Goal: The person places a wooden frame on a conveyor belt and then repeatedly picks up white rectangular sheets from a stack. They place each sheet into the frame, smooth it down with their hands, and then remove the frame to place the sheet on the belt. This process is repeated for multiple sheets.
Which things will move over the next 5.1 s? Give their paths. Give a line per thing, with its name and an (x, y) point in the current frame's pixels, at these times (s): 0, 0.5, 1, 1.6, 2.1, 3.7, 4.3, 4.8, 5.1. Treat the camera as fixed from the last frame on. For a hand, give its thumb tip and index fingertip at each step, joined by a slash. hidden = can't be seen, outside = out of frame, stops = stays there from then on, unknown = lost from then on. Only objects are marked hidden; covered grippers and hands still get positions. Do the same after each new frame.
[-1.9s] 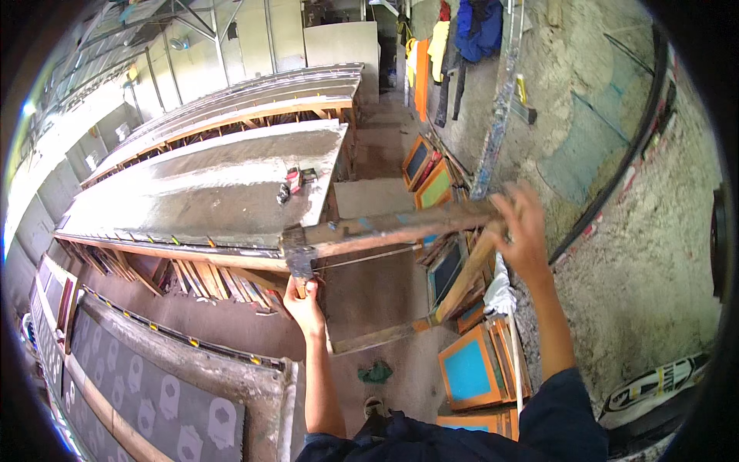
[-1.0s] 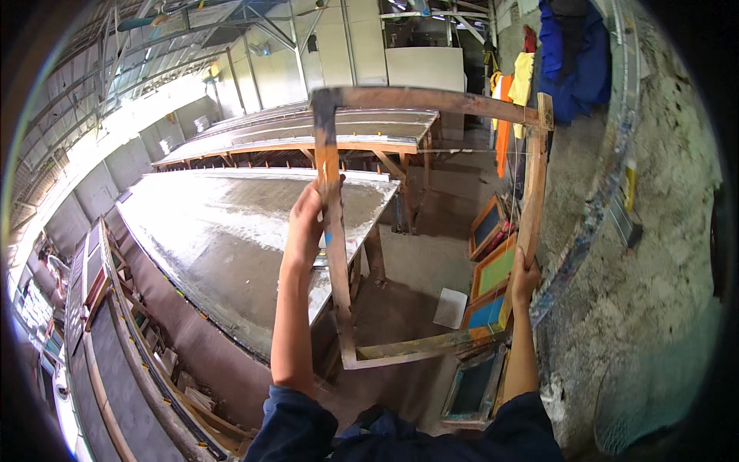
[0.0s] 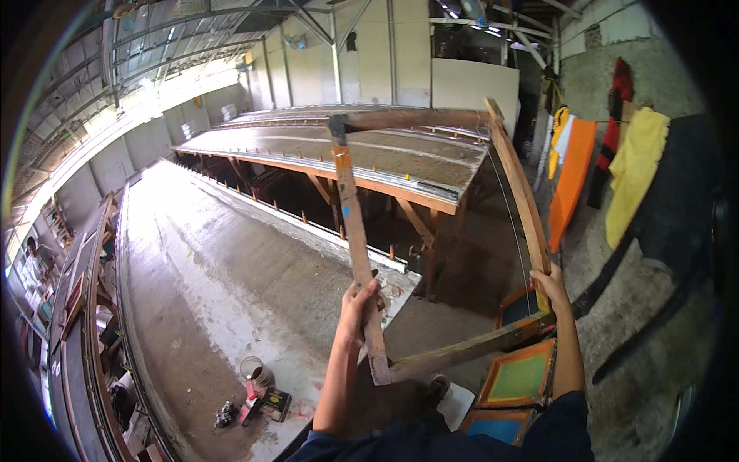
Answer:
rectangular wooden frame: (439, 243) (433, 186) (405, 145) (412, 133) (426, 131) (345, 121) (315, 122) (300, 123) (287, 124)
left hand: (374, 280)/(375, 282) (413, 201)/(392, 197) (395, 187)/(366, 178) (395, 167)/(380, 160) (394, 151)/(388, 146) (317, 130)/(319, 129) (293, 132)/(296, 130) (279, 132)/(283, 130) (268, 131)/(271, 130)
right hand: (532, 272)/(534, 267) (493, 232)/(492, 230) (465, 172)/(463, 169) (461, 153)/(460, 152) (469, 153)/(470, 152) (365, 137)/(370, 136) (328, 136)/(334, 134) (312, 133)/(324, 128) (297, 134)/(309, 129)

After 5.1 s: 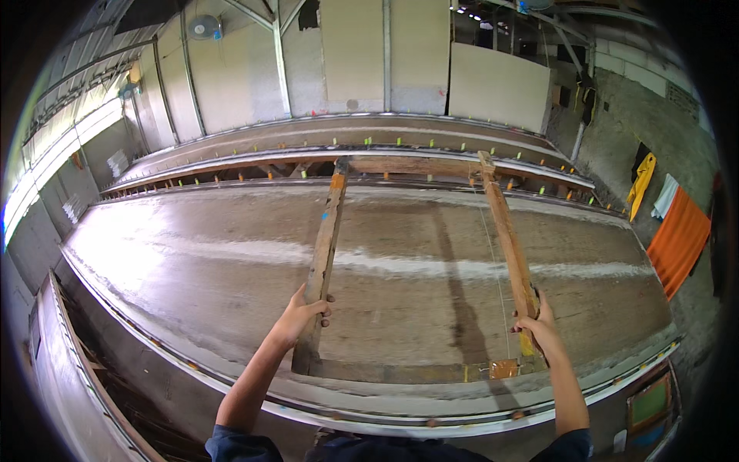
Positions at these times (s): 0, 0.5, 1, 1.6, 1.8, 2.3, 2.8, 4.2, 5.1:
rectangular wooden frame: (418, 266) (282, 273) (220, 263) (158, 259) (149, 260) (123, 240) (107, 225) (95, 231) (85, 222)
left hand: (326, 307)/(324, 288) (218, 303)/(221, 290) (171, 287)/(180, 275) (132, 278)/(139, 271) (123, 275)/(131, 268) (111, 262)/(117, 253) (101, 253)/(104, 246) (86, 239)/(90, 236) (78, 233)/(82, 229)
right hand: (518, 323)/(531, 286) (382, 331)/(406, 293) (299, 318)/(321, 281) (190, 300)/(204, 268) (180, 298)/(194, 268) (134, 268)/(141, 241) (111, 253)/(111, 228) (100, 253)/(105, 236) (87, 239)/(90, 224)

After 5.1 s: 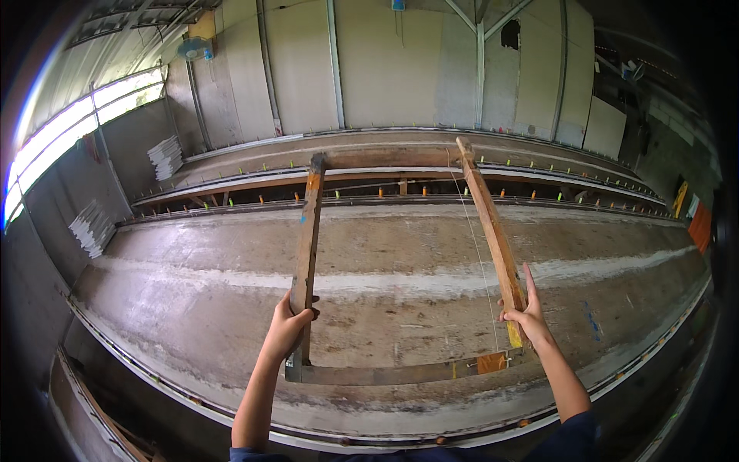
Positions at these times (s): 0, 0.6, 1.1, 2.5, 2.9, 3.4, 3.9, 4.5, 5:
rectangular wooden frame: (398, 263) (240, 281) (188, 269) (119, 278) (102, 277) (95, 278) (87, 278) (87, 276) (94, 280)
left hand: (311, 313)/(309, 293) (192, 311)/(198, 299) (153, 300)/(157, 287) (101, 289)/(106, 287) (87, 292)/(91, 289) (81, 289)/(86, 289) (76, 288)/(81, 290) (77, 283)/(82, 284) (87, 287)/(92, 286)
right hand: (507, 316)/(524, 264) (333, 338)/(360, 290) (252, 317)/(269, 276) (139, 306)/(152, 286) (120, 296)/(132, 279) (111, 292)/(121, 278) (97, 288)/(107, 277) (96, 292)/(106, 282) (96, 300)/(101, 288)

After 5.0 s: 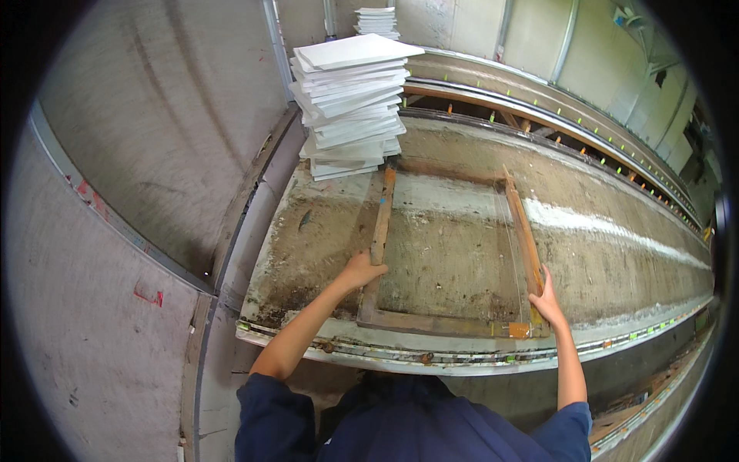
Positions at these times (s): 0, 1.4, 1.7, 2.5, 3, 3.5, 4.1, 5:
stack of white sheets: (351, 109) (351, 109) (351, 109) (347, 99) (349, 99) (347, 100) (345, 101) (355, 94)
left hand: (385, 267)/(374, 256) (294, 214)/(296, 211) (291, 175)/(300, 187) (321, 150)/(314, 159) (339, 148)/(329, 161) (322, 166)/(310, 166) (320, 172)/(320, 175) (353, 172)/(350, 177)
right hand: (530, 296)/(543, 264) (398, 220)/(417, 198) (385, 154)/(394, 168) (381, 147)/(401, 141) (388, 138)/(411, 132) (368, 142)/(386, 146) (367, 134)/(382, 139) (388, 129)/(402, 132)

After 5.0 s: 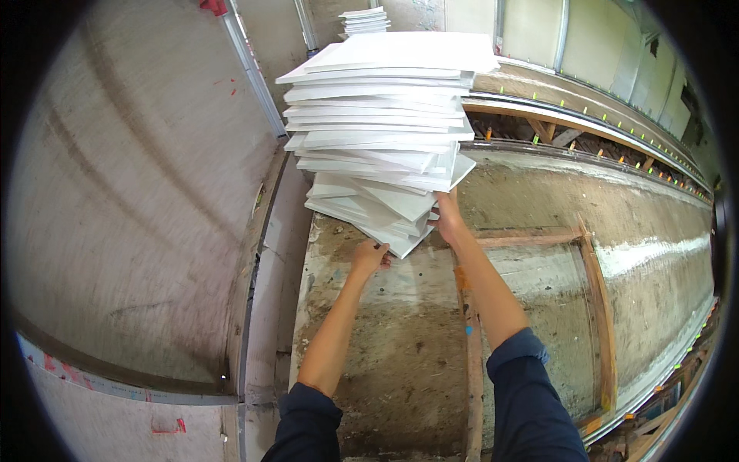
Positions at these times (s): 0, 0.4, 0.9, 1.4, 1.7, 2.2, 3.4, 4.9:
rectangular wooden frame: (535, 333) (535, 333) (535, 333) (535, 333) (535, 333) (535, 333) (532, 343) (377, 392)
left hand: (390, 244)/(387, 249) (395, 257)/(361, 222) (402, 260)/(369, 218) (426, 231)/(377, 202) (418, 223)/(378, 200) (385, 204)/(364, 192) (473, 377)/(439, 347) (285, 398)/(275, 375)
right hand: (435, 185)/(448, 180) (422, 203)/(443, 191) (431, 196)/(448, 183) (433, 184)/(449, 171) (435, 180)/(451, 170) (427, 180)/(442, 177) (585, 353)/(608, 322) (492, 396)/(509, 377)

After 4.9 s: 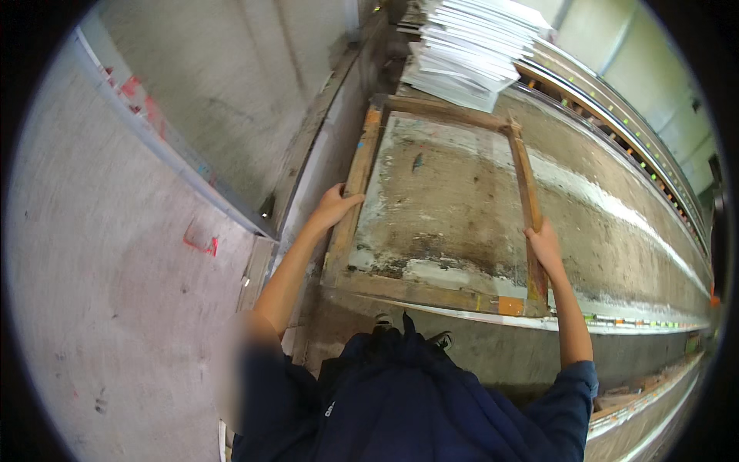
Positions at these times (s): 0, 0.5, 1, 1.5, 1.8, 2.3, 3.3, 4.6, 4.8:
rectangular wooden frame: (442, 202) (450, 176) (423, 86) (509, 67) (515, 138) (523, 101) (442, 146) (451, 192) (456, 197)
left hand: (362, 196)/(346, 187) (359, 181)/(349, 171) (315, 156)/(300, 141) unknown
right hand: (525, 227)/(535, 219) (537, 214)/(555, 201) (565, 114)/(587, 94) (613, 59)/(603, 13) (615, 107)/(608, 72) (660, 114)/(675, 97) (528, 200)/(543, 186) (512, 226)/(526, 217) (516, 229)/(531, 218)

